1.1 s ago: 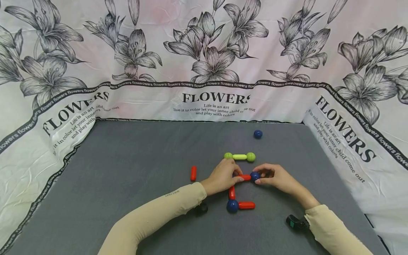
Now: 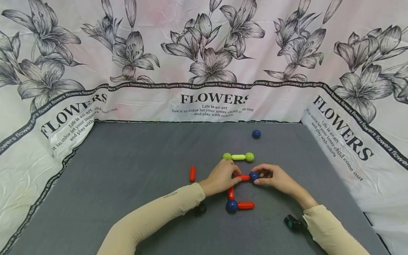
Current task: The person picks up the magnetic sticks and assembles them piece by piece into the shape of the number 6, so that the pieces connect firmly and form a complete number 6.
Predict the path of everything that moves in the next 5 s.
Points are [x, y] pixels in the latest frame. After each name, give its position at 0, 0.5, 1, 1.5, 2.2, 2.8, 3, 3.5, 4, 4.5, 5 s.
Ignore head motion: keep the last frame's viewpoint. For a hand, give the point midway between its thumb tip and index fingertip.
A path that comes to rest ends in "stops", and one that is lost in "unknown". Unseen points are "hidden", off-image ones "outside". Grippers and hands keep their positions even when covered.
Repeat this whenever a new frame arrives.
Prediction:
left hand: [244, 178] [243, 176] [242, 194] [241, 203] stops
right hand: [255, 176] [255, 175] [256, 176] [255, 176] [236, 165] [202, 169] [198, 170] [195, 173] [195, 176] [196, 178] [200, 176]

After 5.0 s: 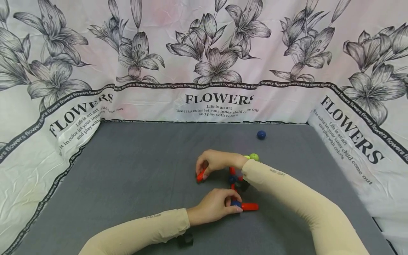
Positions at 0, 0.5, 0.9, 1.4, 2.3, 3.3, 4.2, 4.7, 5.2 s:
red magnetic stick: [201, 175] [216, 171] [236, 170] [257, 174] [264, 187] [262, 192] stops
left hand: [245, 205] [245, 206] [245, 206] [245, 206] [260, 177] stops
right hand: [203, 176] [216, 172] [235, 172] [254, 175] [264, 184] [263, 187] stops

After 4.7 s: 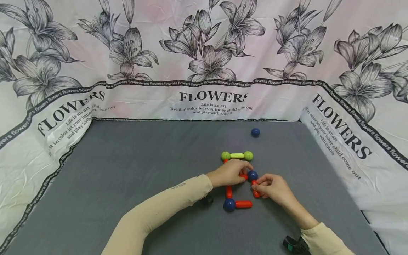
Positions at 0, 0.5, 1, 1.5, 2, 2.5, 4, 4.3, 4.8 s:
left hand: [252, 174] [252, 174] [252, 174] [252, 174] [249, 177] [245, 196] [243, 202] stops
right hand: [256, 184] [256, 186] [256, 186] [261, 177] [264, 148] [260, 133] [257, 131] [257, 131] [259, 137]

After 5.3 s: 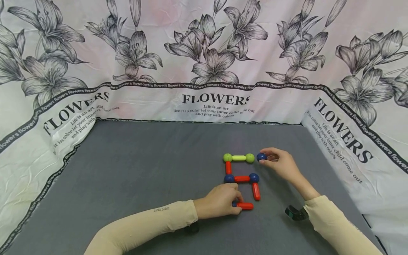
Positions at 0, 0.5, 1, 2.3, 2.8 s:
blue magnetic ball: [261, 157] [262, 189] [260, 201] [260, 204] hidden
left hand: [244, 206] [245, 206] [245, 206] [256, 189] unknown
right hand: [263, 156] [263, 187] [261, 200] [263, 202] unknown

